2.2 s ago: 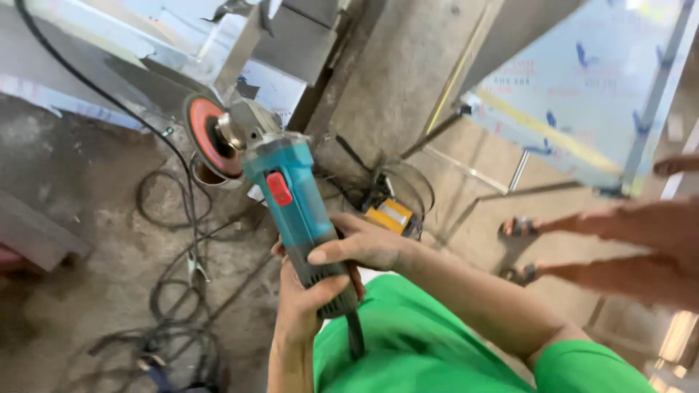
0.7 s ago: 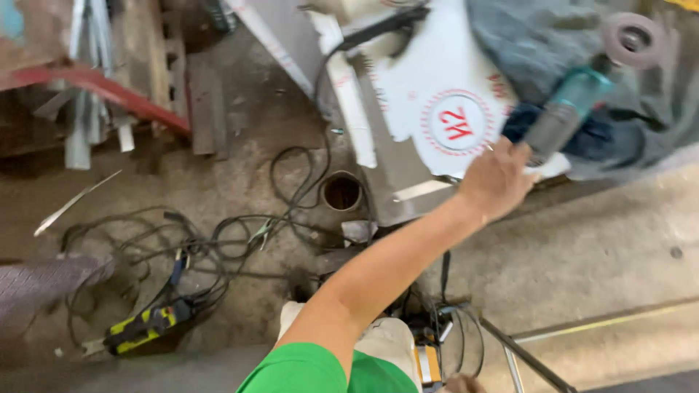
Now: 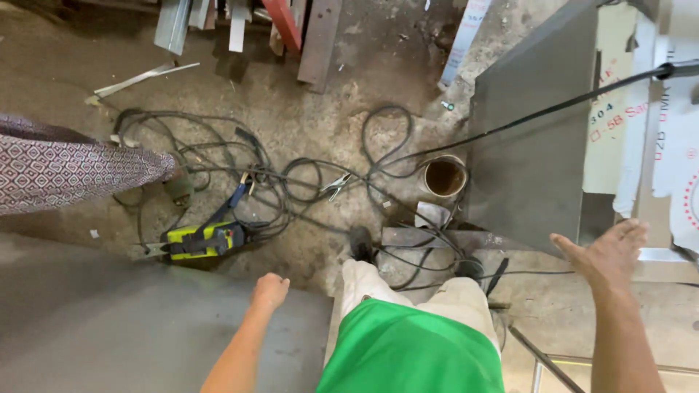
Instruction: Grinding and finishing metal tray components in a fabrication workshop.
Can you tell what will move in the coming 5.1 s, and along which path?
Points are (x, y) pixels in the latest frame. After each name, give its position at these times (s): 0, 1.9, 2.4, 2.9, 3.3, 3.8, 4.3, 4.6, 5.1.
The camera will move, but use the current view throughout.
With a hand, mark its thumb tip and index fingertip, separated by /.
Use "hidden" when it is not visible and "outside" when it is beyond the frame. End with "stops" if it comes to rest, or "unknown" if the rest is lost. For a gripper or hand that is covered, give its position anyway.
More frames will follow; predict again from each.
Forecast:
left hand: (286, 281)/(283, 284) (204, 107)/(211, 112) (113, 58)/(122, 73) outside outside outside outside outside outside
right hand: (553, 237)/(638, 220) (446, 92)/(463, 93) outside outside outside outside outside outside outside

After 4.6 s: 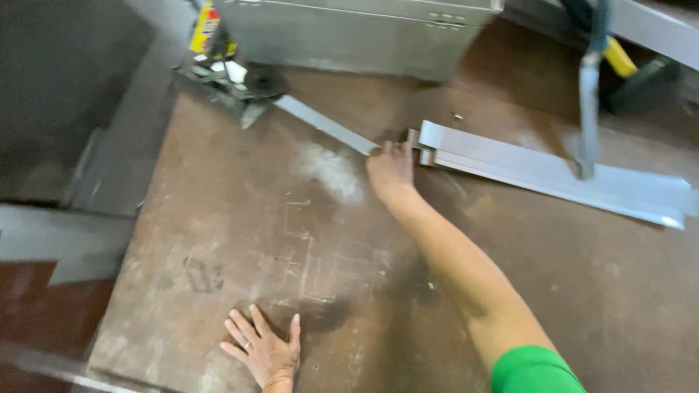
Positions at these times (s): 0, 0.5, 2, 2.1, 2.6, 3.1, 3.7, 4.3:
steel protractor with long ruler arm: (311, 118) (325, 98) hidden hidden (318, 83) stops
left hand: (291, 318)/(242, 310) (294, 316)/(248, 307) outside outside outside outside (77, 62)/(86, 66) outside
right hand: (380, 166)/(382, 154) (424, 141)/(445, 120) (337, 342)/(338, 314) (330, 329)/(362, 321) (131, 279)/(176, 261) (120, 269)/(173, 277) (162, 302)/(208, 307) outside/(209, 28)

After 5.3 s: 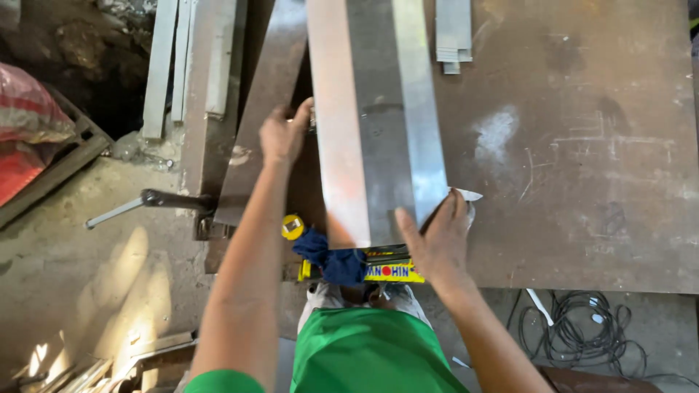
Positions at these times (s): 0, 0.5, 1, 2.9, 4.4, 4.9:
stainless steel toolbox with hinged lid: (377, 120) (389, 146) (416, 159) (427, 176) (362, 205) (362, 205)
left hand: (311, 105)/(292, 116) (345, 40)/(332, 52) (334, 40)/(329, 56) (329, 81)/(327, 84) unknown
right hand: (400, 217)/(454, 192) (442, 183)/(483, 140) (487, 169)/(519, 140) (496, 163)/(532, 120) (442, 339)/(445, 328) (364, 389)/(372, 377)

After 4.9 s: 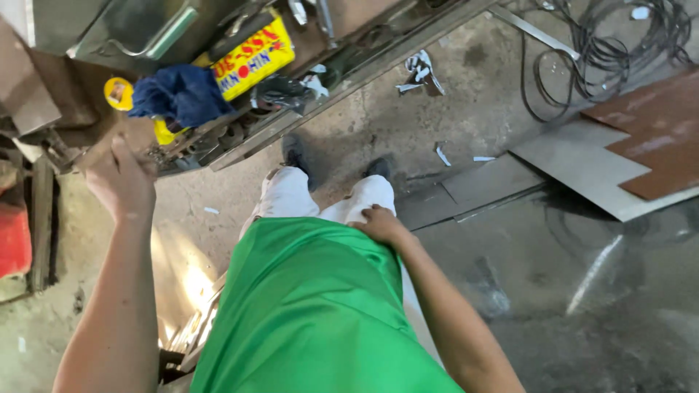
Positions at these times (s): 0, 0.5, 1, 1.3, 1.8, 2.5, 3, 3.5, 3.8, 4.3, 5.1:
left hand: (120, 135)/(144, 159) (213, 184)/(206, 188) (242, 158)/(234, 161) (256, 151)/(254, 158) (293, 153)/(294, 153) (438, 78)/(426, 79) outside outside outside outside outside
right hand: (353, 223)/(365, 211) (356, 210)/(369, 206) (377, 213)/(381, 223) (410, 234)/(409, 249) (424, 212)/(420, 223) (516, 190)/(507, 199) (643, 128)/(628, 139) outside outside outside outside

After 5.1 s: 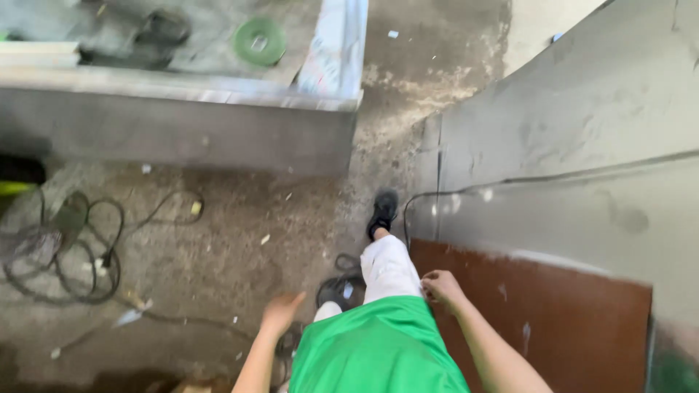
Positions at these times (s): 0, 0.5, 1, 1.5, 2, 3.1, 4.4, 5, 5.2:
left hand: (304, 296)/(300, 299) (466, 136)/(452, 138) outside outside outside outside outside outside outside
right hand: (422, 281)/(420, 281) (471, 143)/(468, 148) (490, 63)/(488, 69) outside outside outside outside outside outside

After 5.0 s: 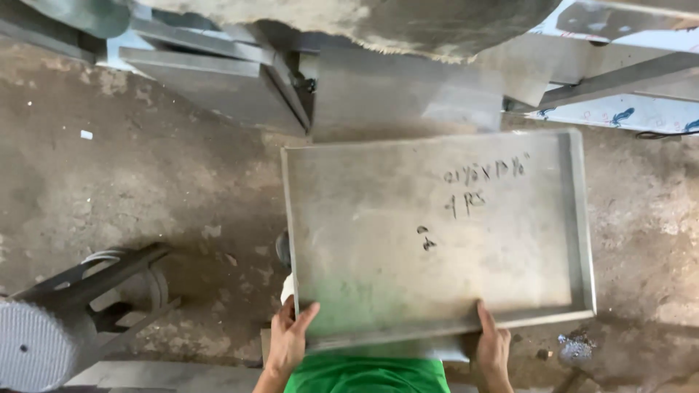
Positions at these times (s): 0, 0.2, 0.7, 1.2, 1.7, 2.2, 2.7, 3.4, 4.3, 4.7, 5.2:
metal tray with handwritten dimensions: (437, 235) (441, 290) (299, 331) (86, 306) outside outside outside hidden outside outside hidden
flat steel sheet: (406, 104) (415, 160) (239, 254) outside outside hidden hidden hidden hidden hidden hidden
left hand: (313, 302)/(313, 293) (301, 352)/(300, 335) outside outside outside outside unknown
right hand: (481, 308)/(475, 301) (481, 365)/(478, 357) (369, 352)/(369, 360) (170, 276)/(182, 277) outside outside outside outside outside outside unknown

